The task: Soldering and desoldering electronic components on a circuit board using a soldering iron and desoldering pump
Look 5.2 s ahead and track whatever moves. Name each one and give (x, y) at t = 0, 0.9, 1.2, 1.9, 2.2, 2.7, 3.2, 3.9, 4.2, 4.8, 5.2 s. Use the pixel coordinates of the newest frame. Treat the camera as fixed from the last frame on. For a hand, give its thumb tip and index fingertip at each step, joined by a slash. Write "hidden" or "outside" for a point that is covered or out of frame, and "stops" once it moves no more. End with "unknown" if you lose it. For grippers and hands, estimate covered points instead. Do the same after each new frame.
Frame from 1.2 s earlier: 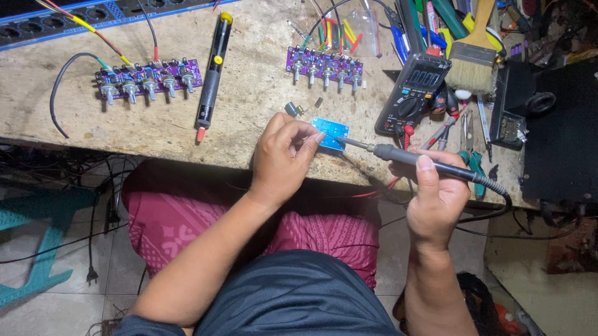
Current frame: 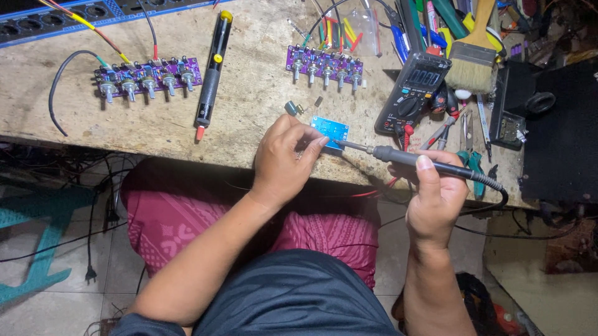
soldering iron: (416, 161) (416, 159) (422, 161) (420, 159) (419, 158) (416, 155) (416, 154) (416, 155) (417, 156) (421, 163) (417, 172)
left hand: (325, 140)/(317, 140) (321, 134)/(319, 134) (313, 123)/(317, 118) (318, 131)/(311, 116) (320, 134)/(309, 116) (320, 133)/(308, 117) (322, 133)/(313, 116) (323, 134)/(314, 117) (323, 134)/(314, 117) (322, 134)/(316, 120) (324, 136)/(321, 119)
right hand: (428, 160)/(423, 155) (425, 159)/(420, 154) (434, 161)/(428, 155) (427, 158)/(423, 155) (427, 158)/(424, 154) (421, 155)/(421, 151) (421, 153)/(419, 149) (422, 152)/(418, 149) (424, 153)/(420, 148) (425, 161)/(424, 156) (415, 177)/(422, 169)

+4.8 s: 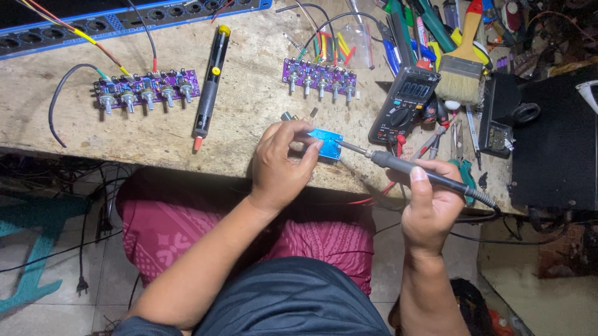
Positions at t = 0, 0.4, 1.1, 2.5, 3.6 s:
soldering iron: (414, 171) (410, 180) (408, 181) (407, 184) (554, 172)
left hand: (318, 143)/(312, 129) (320, 145)/(317, 129) (321, 148)/(319, 129) (321, 146)/(319, 130) (324, 166)/(324, 125)
right hand: (417, 169)/(416, 164) (409, 184)/(415, 176) (403, 186)/(407, 177) (405, 188)/(410, 181) (561, 176)/(564, 174)

